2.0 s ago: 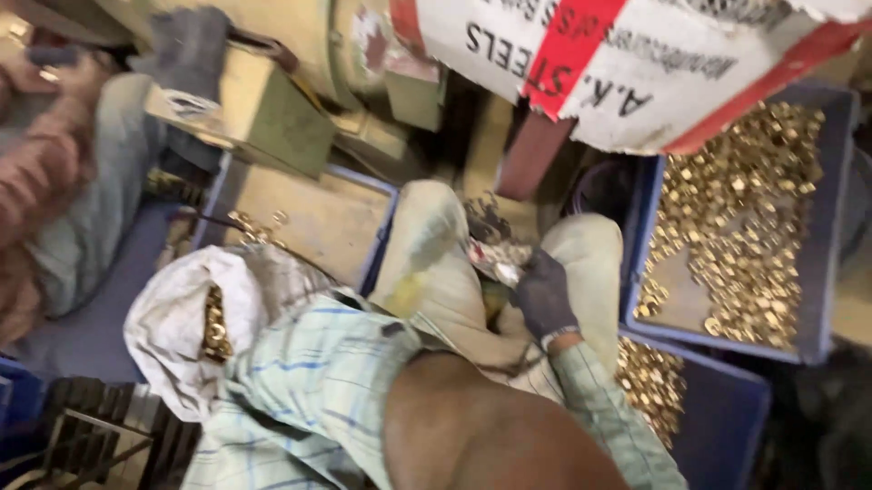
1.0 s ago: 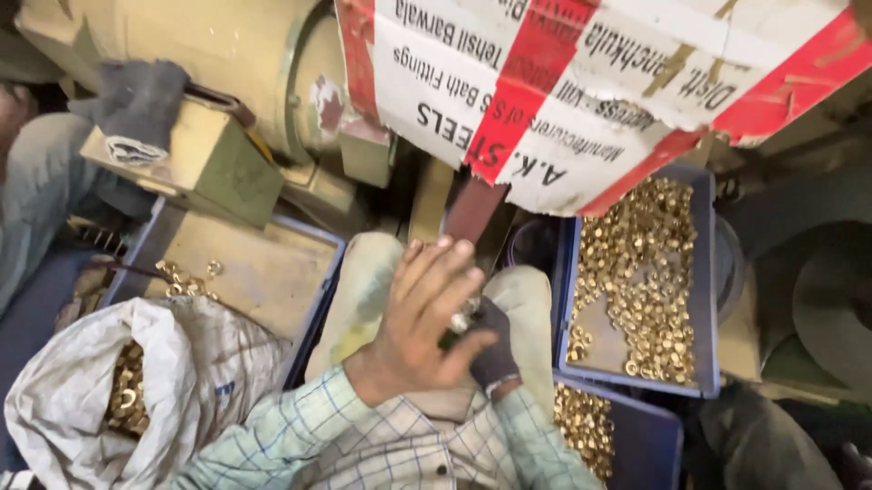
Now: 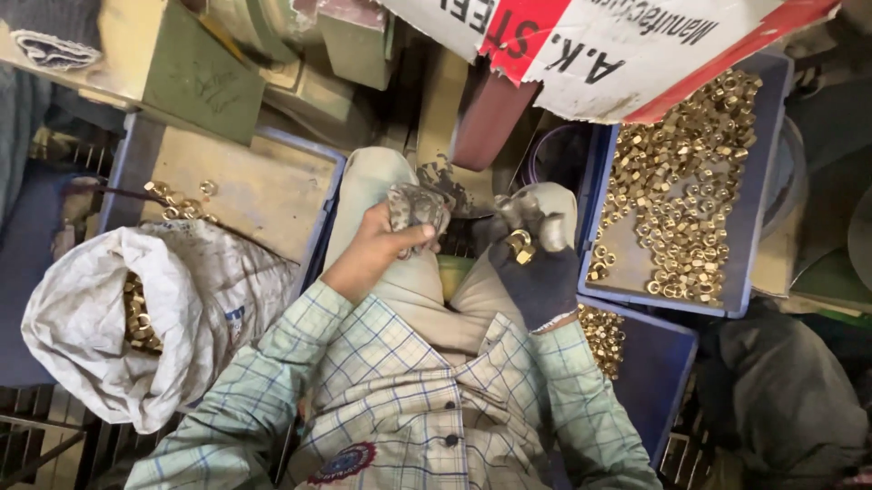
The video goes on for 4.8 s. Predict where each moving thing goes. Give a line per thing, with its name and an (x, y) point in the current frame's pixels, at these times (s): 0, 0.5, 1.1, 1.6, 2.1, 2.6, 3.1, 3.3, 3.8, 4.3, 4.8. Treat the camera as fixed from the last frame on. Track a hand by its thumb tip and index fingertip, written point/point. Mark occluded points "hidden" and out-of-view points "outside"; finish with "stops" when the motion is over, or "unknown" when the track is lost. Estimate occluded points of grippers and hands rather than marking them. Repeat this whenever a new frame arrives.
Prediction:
dirty grey cloth pad: (417, 211) (462, 245) (415, 237) (426, 222) (435, 250) (437, 236) (434, 208) (435, 208) (435, 208) (447, 216) (439, 208)
brass hex nut: (519, 240) (486, 229) (453, 241) (462, 238) (464, 224) (465, 206) (456, 169) (455, 169) (460, 174) (473, 214) (463, 173)
brass hex nut: (525, 255) (492, 249) (475, 277) hidden hidden hidden hidden hidden hidden hidden hidden
left hand: (444, 231)/(448, 212) (467, 256)/(469, 230) (442, 258)/(446, 225) (446, 230)/(441, 201) (446, 234)/(460, 229) (447, 209)/(456, 213) (445, 174)/(454, 184) (443, 172)/(453, 181) (451, 183)/(457, 189) (451, 218)/(458, 197) (454, 178)/(459, 191)
right hand: (559, 215)/(525, 199) (516, 216)/(491, 194) (467, 259)/(453, 250) (462, 249)/(463, 235) (459, 244)/(465, 221) (464, 217)/(461, 201) (459, 185)/(455, 173) (459, 184)/(454, 172) (465, 188)/(461, 175) (483, 213)/(471, 203) (462, 183)/(461, 171)

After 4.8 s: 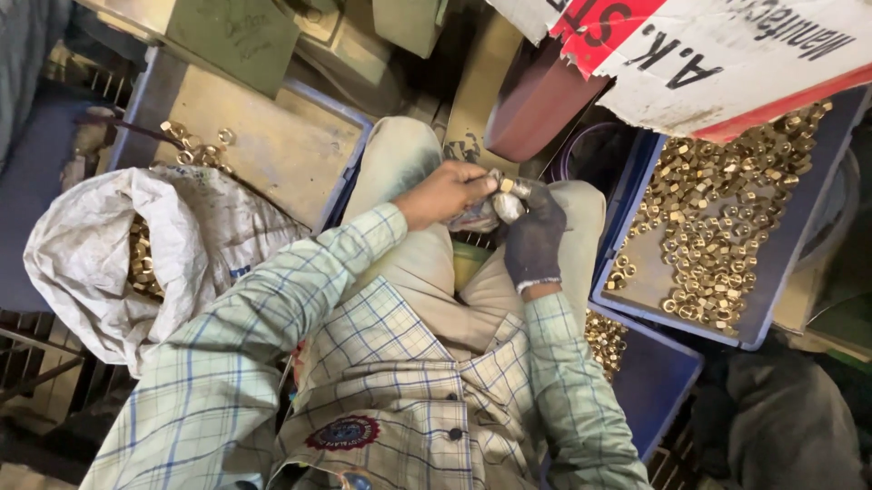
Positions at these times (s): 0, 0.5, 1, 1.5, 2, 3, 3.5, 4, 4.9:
dirty grey cloth pad: (474, 218) (464, 212) (477, 221) (470, 228) (465, 211) (464, 210) (466, 215) (467, 209) (472, 242)
brass hex nut: (507, 185) (491, 172) (506, 206) (504, 201) (490, 171) (492, 170) (497, 186) (497, 172) (506, 215)
left hand: (496, 189)/(498, 203) (483, 172)/(493, 186) (488, 208)/(494, 199) (490, 206)/(494, 211) (483, 169)/(492, 182) (484, 170)/(487, 188) (483, 182)/(489, 183) (484, 180)/(489, 194) (489, 195)/(493, 198)
right hand: (505, 197)/(506, 184) (501, 196)/(493, 182) (521, 218)/(508, 206) (501, 214)/(508, 200) (503, 191)/(496, 177) (497, 185)/(491, 173) (504, 192)/(496, 182) (500, 185)/(498, 173) (499, 229)/(505, 209)

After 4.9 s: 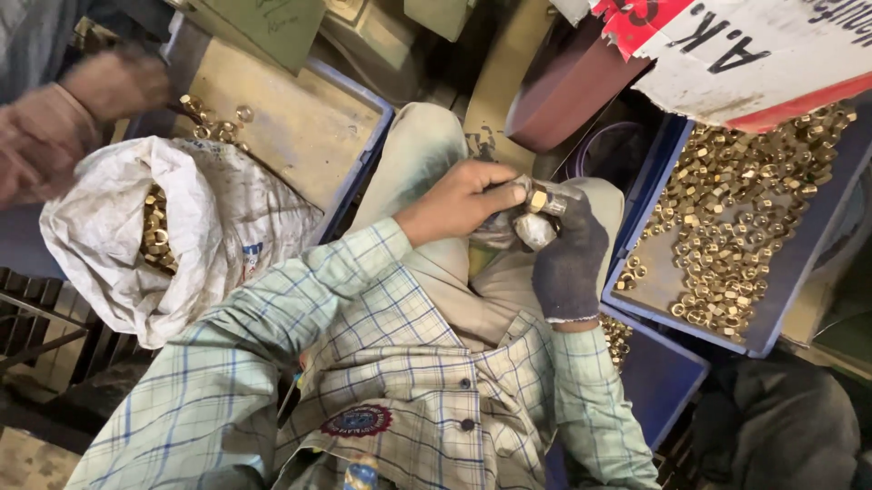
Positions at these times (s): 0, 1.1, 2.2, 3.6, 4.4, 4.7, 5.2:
dirty grey cloth pad: (499, 226) (524, 219) (551, 223) (525, 217) (508, 233) (510, 210) (501, 186)
brass hex nut: (537, 200) (559, 203) hidden hidden hidden hidden hidden
brass hex nut: hidden hidden hidden (550, 230) (550, 209) (549, 190) (536, 149)
left hand: (520, 179)/(523, 183) (528, 187)/(537, 178) (559, 230)/(571, 199) (552, 254)/(548, 239) (524, 206)/(533, 210) (526, 189)/(534, 189) (525, 150)/(532, 161)
right hand: (531, 213)/(539, 193) (558, 212)/(571, 198) (624, 265)/(649, 242) (554, 238)/(570, 214) (551, 222)/(560, 199) (541, 200)/(551, 184) (540, 172)/(537, 150)

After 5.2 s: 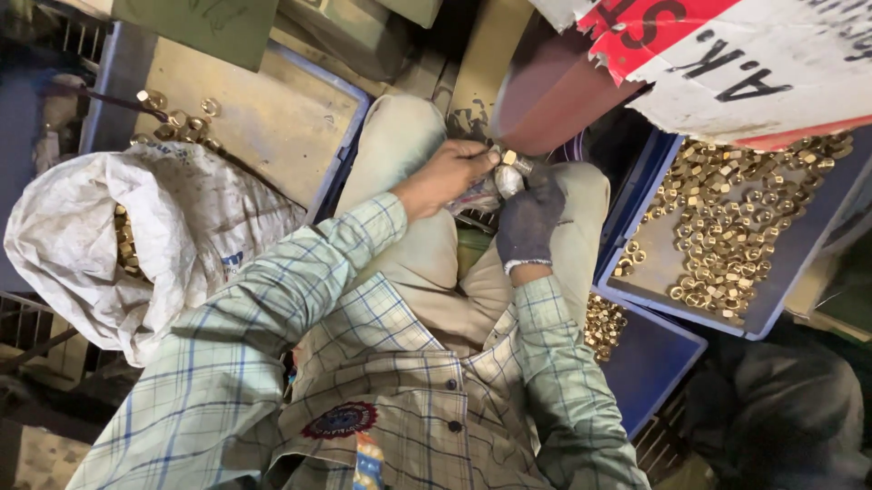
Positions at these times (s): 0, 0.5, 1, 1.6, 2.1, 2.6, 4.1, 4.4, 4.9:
dirty grey cloth pad: (476, 196) (477, 195) (482, 209) (477, 195) (485, 212) (474, 194) (490, 189) (486, 222) (477, 192)
brass hex nut: (510, 158) (510, 157) (519, 177) (505, 155) (524, 184) (503, 154) (520, 168) (529, 193) (505, 153)
left hand: (499, 159)/(506, 170) (500, 162)/(505, 171) (504, 174)/(508, 186) (500, 155)/(506, 170) (507, 178)/(508, 192) (498, 151)/(506, 166) (504, 166)/(507, 168) (509, 178)/(512, 190) (496, 152)/(503, 168)
right hand: (514, 182)/(510, 160) (522, 175)/(515, 160) (526, 189)/(521, 175) (514, 174)/(506, 156) (524, 191)/(526, 178) (513, 179)/(509, 164) (526, 181)/(519, 170) (524, 202)/(527, 188) (510, 171)/(507, 164)

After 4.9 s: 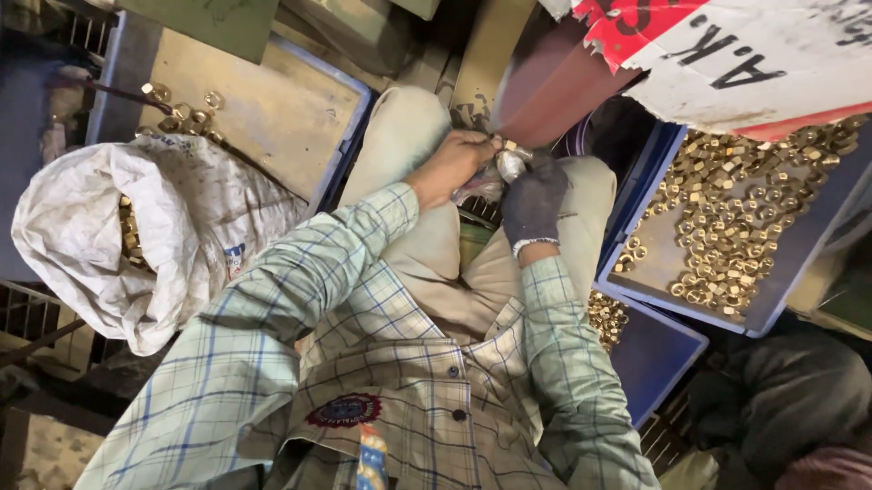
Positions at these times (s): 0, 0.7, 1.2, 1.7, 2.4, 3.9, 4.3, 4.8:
dirty grey cloth pad: (481, 185) (489, 214) (481, 185) (506, 215) (512, 215) (494, 242) (479, 247) hidden
brass hex nut: (510, 146) (534, 182) (511, 145) (542, 199) hidden hidden hidden hidden
brass hex nut: hidden hidden hidden hidden hidden (518, 210) (523, 232) (526, 209)
left hand: (501, 144)/(508, 161) (515, 173)/(517, 185) (503, 140)/(512, 155) (519, 187)/(528, 179) (530, 180)/(536, 184) (508, 214)/(525, 204) (518, 235)/(521, 232) (582, 409)/(593, 387)
right hand: (515, 164)/(512, 157) (533, 196)/(534, 178) (513, 162)/(510, 153) (534, 216)/(551, 197) (681, 311)/(683, 298) (554, 232)/(564, 201) (515, 249)/(533, 210) (538, 218)/(535, 200)

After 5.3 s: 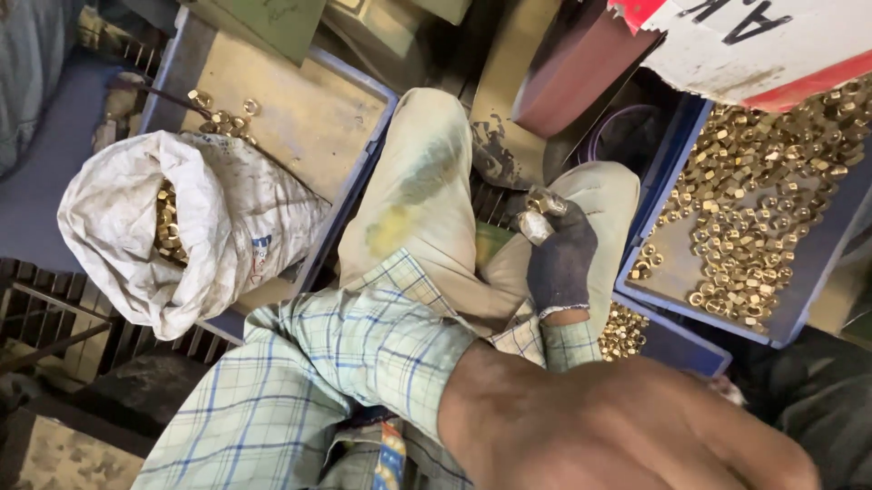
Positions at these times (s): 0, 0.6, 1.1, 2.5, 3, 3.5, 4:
dirty grey cloth pad: hidden hidden hidden (485, 219) (484, 189) (487, 181) (473, 187)
brass hex nut: (533, 203) (525, 209) (531, 202) (522, 197) (519, 158) (514, 143) (499, 159)
left hand: outside (525, 284)/(557, 292) (459, 206)/(495, 223) (505, 198)/(514, 205) (498, 158)/(503, 171) (507, 138)/(515, 153) (492, 153)/(493, 150)
right hand: (533, 214)/(541, 193) (516, 220)/(525, 202) (521, 216)/(527, 198) (513, 203)/(527, 175) (516, 173)/(520, 161) (520, 165)/(514, 143) (508, 177)/(513, 164)

